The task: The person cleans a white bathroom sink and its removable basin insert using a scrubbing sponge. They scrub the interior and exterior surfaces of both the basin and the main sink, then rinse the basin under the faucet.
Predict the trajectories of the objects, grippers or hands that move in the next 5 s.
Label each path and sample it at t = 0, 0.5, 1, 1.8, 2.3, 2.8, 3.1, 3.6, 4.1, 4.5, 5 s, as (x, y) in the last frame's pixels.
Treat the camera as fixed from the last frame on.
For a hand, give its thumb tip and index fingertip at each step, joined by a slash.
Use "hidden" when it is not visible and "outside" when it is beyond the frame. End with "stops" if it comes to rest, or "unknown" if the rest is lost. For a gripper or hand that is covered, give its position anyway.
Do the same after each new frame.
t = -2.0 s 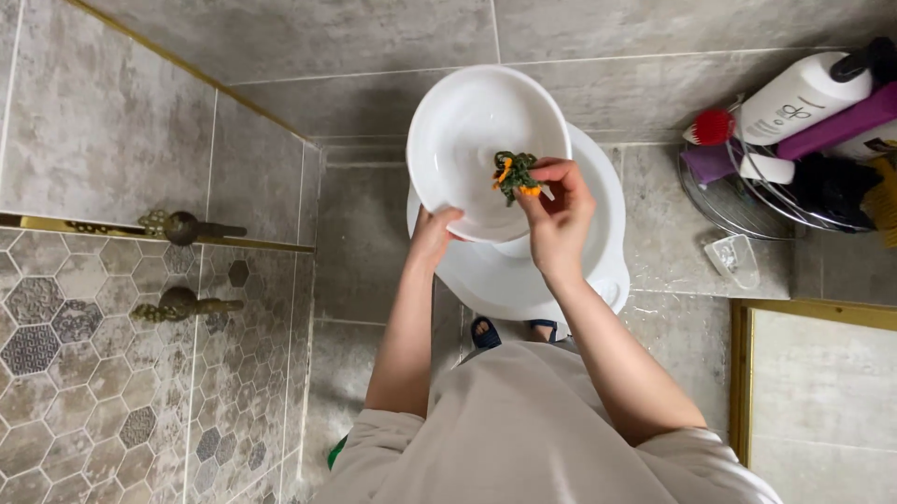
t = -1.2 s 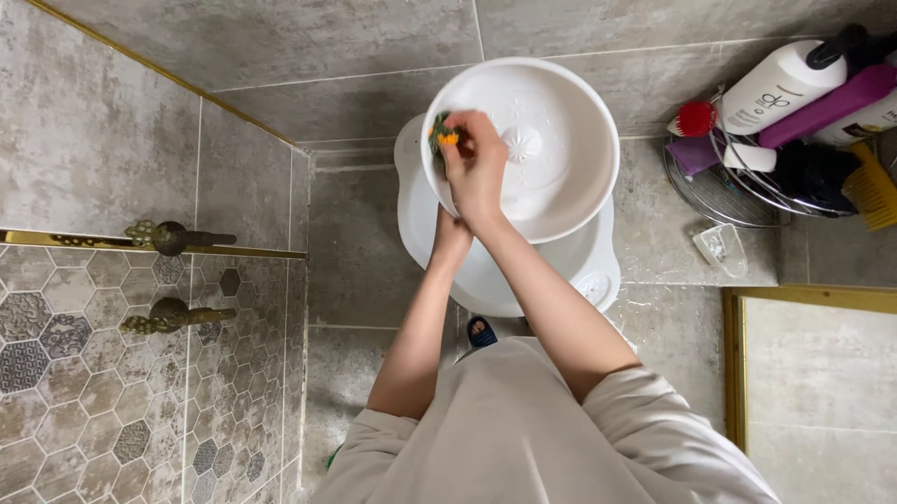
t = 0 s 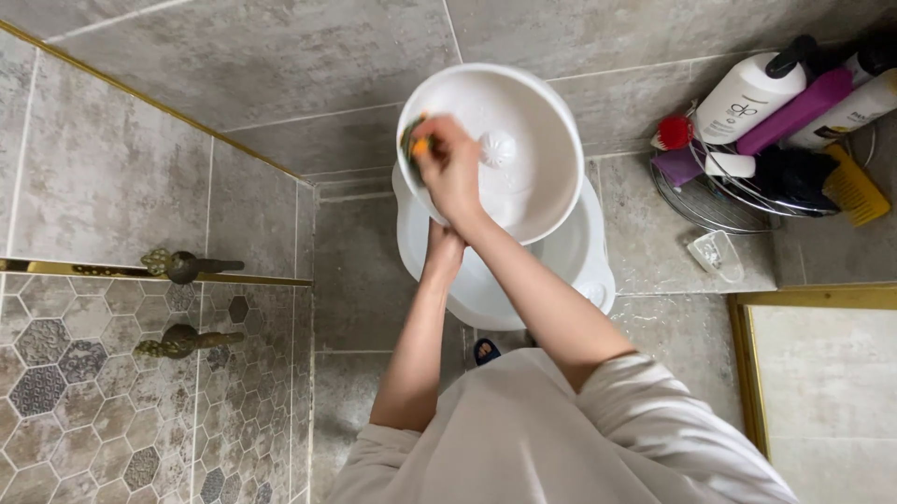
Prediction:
small white plastic bowl: (491, 154) (496, 154) (470, 148) (474, 162) (485, 164) (410, 225) (371, 249) (346, 278) (346, 237) (360, 237) (352, 256)
green and orange scrubbing sponge: (416, 141) (417, 141) (449, 194) (451, 205) (444, 212) (512, 257) (503, 298) (508, 258) (498, 251) (501, 243) (505, 224)
left hand: (478, 210)/(475, 178) (483, 211)/(481, 179) (446, 213)/(437, 180) (436, 198)/(440, 174) (402, 201)/(426, 172) (377, 250)/(369, 247) (347, 266)/(351, 282) (349, 286)/(353, 293) (359, 239)/(366, 244) (383, 244)/(390, 246) (383, 255)/(386, 258)
right hand: (416, 150)/(414, 137) (420, 151)/(418, 136) (459, 205)/(449, 194) (468, 216)/(455, 210) (458, 222)/(443, 214) (512, 262)/(507, 251) (503, 290)/(502, 291) (510, 263)/(508, 252) (495, 262)/(492, 258) (502, 245)/(503, 245) (505, 238)/(501, 232)

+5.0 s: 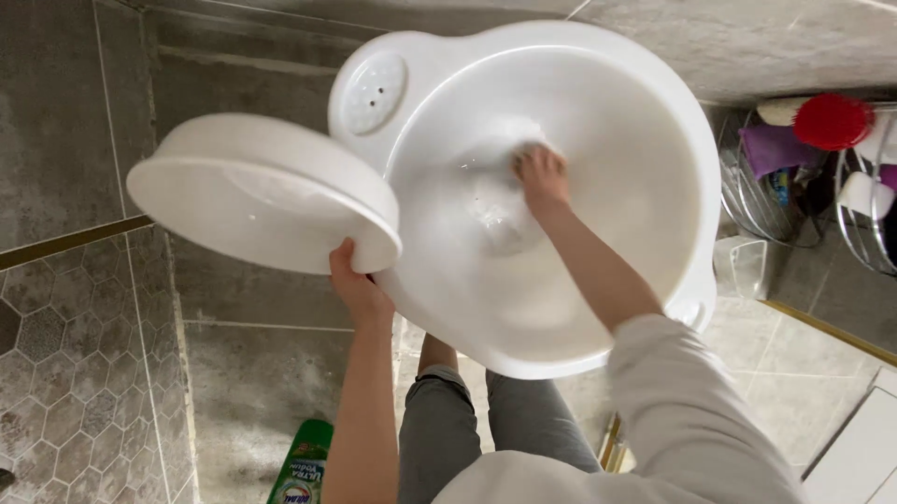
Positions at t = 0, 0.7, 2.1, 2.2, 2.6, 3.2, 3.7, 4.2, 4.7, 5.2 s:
small white plastic bowl: (266, 192) (305, 243) outside outside outside outside stops
large white two-handled basin: (535, 199) (535, 199) (535, 199) (535, 199) (535, 199) (535, 199) (576, 199) (589, 208) (576, 200) (608, 178)
green and orange scrubbing sponge: (527, 158) (491, 133) (512, 251) (512, 254) (518, 279) (476, 253) (425, 80) (427, 194) (494, 228) (507, 165)
left hand: (350, 244)/(353, 240) (375, 264)/(391, 257) outside outside outside (333, 212)/(335, 201) (346, 156)/(360, 163) (401, 266)/(372, 269) (413, 200)/(377, 177) (448, 258)/(415, 244)
right hand: (522, 180)/(518, 169) (499, 141)/(501, 128) (518, 254)/(523, 236) (519, 258)/(527, 240) (524, 274)/(526, 254) (479, 280)/(469, 243) (404, 138)/(391, 90) (435, 244)/(444, 170) (488, 246)/(480, 235) (497, 174)/(505, 168)

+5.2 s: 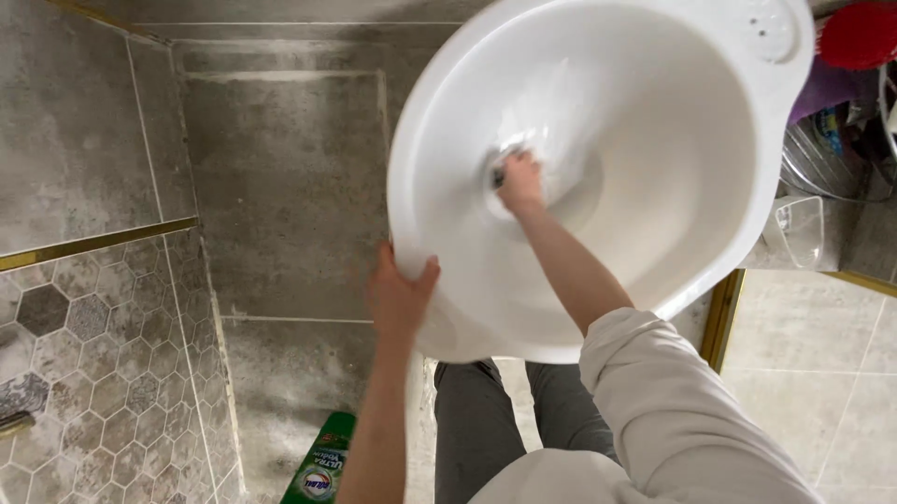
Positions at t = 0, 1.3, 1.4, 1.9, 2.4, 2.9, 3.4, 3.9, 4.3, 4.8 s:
large white two-handled basin: (589, 165) (586, 213) (581, 217) (577, 218) (579, 220) (578, 219) (575, 223) (572, 218) (561, 212) (534, 201)
green and orange scrubbing sponge: (503, 168) (432, 207) (456, 140) (431, 188) (426, 224) (438, 189) (570, 94) (471, 127) (421, 183) (522, 179)
left hand: (436, 263)/(405, 253) (393, 215)/(411, 234) (395, 217)/(413, 239) (387, 234)/(407, 254) (402, 253)/(424, 280) (402, 260)/(423, 288) (402, 265)/(418, 300) (405, 266)/(419, 297) (454, 343)/(477, 370) (363, 243)/(300, 239)
right hand: (495, 179)/(503, 172) (440, 212)/(439, 221) (460, 148)/(457, 155) (438, 192)/(434, 197) (432, 222)/(431, 230) (445, 189)/(440, 198) (559, 101)/(559, 104) (471, 140)/(468, 149) (430, 194)/(426, 191) (528, 207)/(519, 187)

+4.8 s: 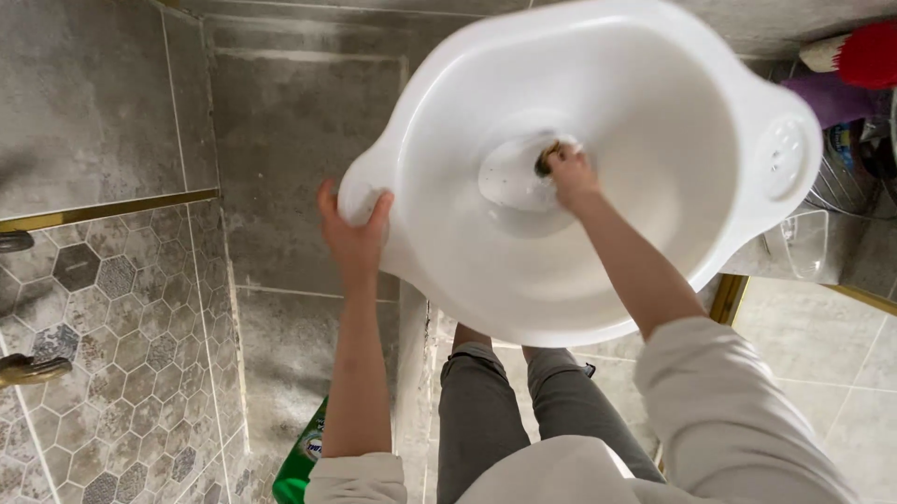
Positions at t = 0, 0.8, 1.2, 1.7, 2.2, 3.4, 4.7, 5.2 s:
large white two-handled basin: (572, 174) (590, 187) (583, 152) (577, 159) (583, 160) (567, 161) (540, 177) (533, 162)
green and orange scrubbing sponge: (552, 157) (429, 211) (435, 247) (424, 238) (409, 110) (495, 149) (588, 152) (582, 103)
left hand: (394, 197)/(331, 187) (379, 206)/(377, 232) (372, 207)/(384, 234) (376, 213)/(389, 235) (351, 239)/(377, 236) (382, 228)/(390, 251) (366, 214)/(378, 241) (359, 211)/(371, 236)
right hand: (554, 186)/(547, 165) (429, 215)/(435, 204) (431, 252)/(432, 241) (431, 246)/(425, 221) (383, 174)/(372, 130) (467, 182)/(491, 147) (553, 205)/(566, 161) (557, 171)/(575, 127)

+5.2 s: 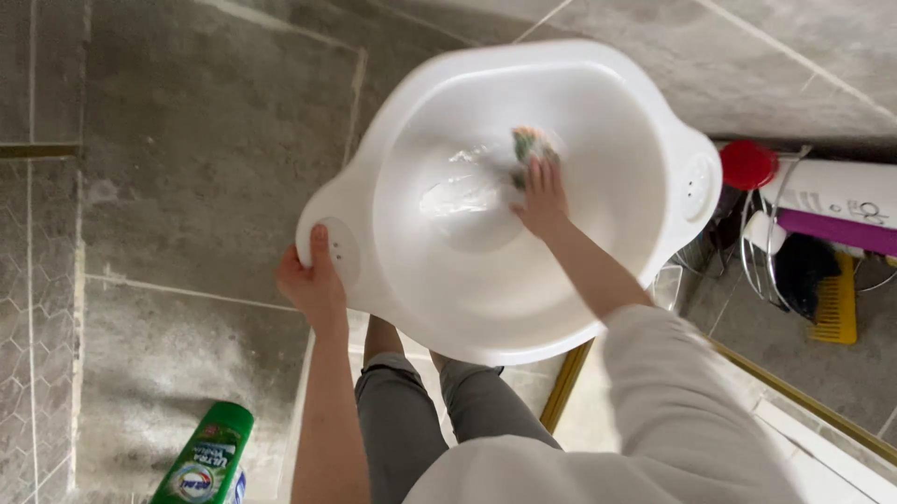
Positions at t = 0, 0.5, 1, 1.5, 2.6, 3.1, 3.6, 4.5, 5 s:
large white two-handled basin: (513, 203) (518, 203) (508, 222) (490, 223) (475, 280) (457, 244) (496, 379) outside outside
green and orange scrubbing sponge: (530, 154) (413, 134) (540, 329) (474, 109) (629, 333) (641, 324) (485, 369) outside outside
left hand: (321, 224)/(328, 254) (329, 227)/(334, 255) (321, 211)/(326, 252) (311, 212)/(310, 244) (354, 400)/(291, 404) (491, 382)/(464, 361) (466, 397)/(410, 393) outside outside
right hand: (500, 210)/(520, 173) (437, 119)/(403, 122) (542, 364)/(524, 333) (518, 110)/(468, 117) (626, 335)/(628, 335) (634, 326)/(660, 314) (460, 408)/(463, 366) outside outside

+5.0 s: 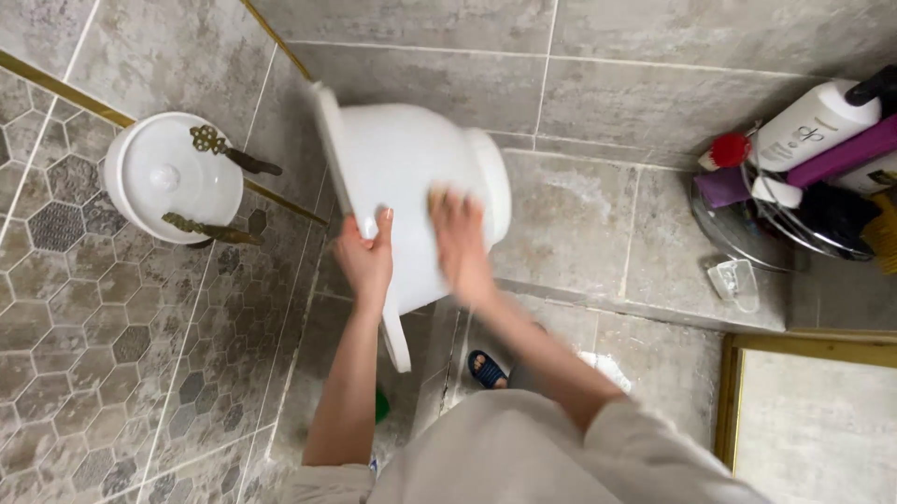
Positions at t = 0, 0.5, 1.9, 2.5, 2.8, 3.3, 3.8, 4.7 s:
large white two-handled basin: (409, 207) (369, 154) (430, 226) (421, 191) (424, 201) (390, 191) (413, 208) (442, 202)
green and orange scrubbing sponge: (443, 199) (419, 93) (454, 221) (495, 172) (477, 266) (445, 130) (456, 143) (468, 158)
left hand: (389, 211)/(377, 222) (383, 201)/(367, 201) (412, 273)/(401, 265) (376, 227)/(365, 238) (396, 224)/(382, 234) (420, 247)/(398, 248) (422, 301)/(424, 292) (420, 243)/(413, 242)
right hand: (442, 236)/(430, 204) (434, 128)/(417, 93) (446, 244)/(437, 210) (499, 160)/(493, 152) (458, 280)/(481, 254) (454, 149)/(441, 133) (478, 161)/(482, 150) (466, 157)/(467, 162)

